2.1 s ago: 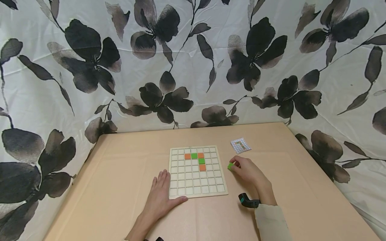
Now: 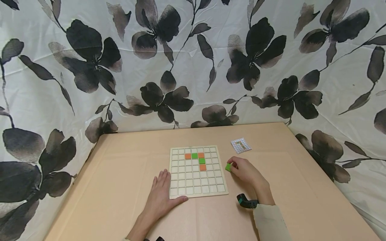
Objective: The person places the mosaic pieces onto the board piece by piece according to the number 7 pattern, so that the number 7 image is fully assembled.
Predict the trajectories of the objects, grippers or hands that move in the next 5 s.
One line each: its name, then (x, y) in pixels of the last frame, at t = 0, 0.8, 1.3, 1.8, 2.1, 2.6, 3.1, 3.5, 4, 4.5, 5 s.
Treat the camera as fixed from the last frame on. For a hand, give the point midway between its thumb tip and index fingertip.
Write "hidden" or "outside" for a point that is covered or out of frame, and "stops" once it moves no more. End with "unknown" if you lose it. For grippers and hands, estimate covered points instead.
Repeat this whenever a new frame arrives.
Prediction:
green square mosaic tile: (229, 167) (220, 167) (214, 169) (206, 172) stops
right hand: (227, 168) (220, 167) (214, 169) (206, 173) (203, 173) stops

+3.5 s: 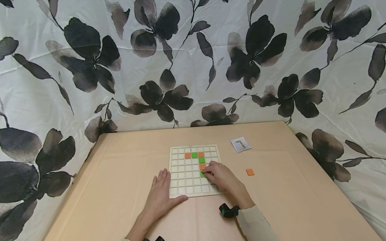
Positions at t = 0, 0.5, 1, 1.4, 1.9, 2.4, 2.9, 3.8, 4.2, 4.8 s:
right hand: (202, 175) (202, 174) (202, 174) (202, 174) (205, 173) (213, 169) (224, 168) (240, 170) (244, 173) (249, 176)

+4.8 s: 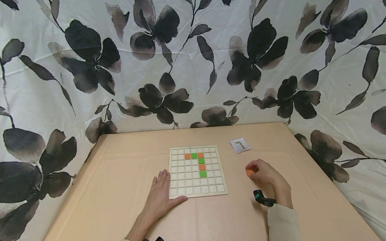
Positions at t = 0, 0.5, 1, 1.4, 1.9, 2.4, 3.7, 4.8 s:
orange square mosaic tile: (250, 172) (249, 172) (248, 171) (245, 169) (237, 168) (228, 167) (207, 176) (204, 180)
right hand: (248, 175) (248, 174) (247, 173) (243, 171) (236, 169) (227, 168) (206, 176) (202, 183)

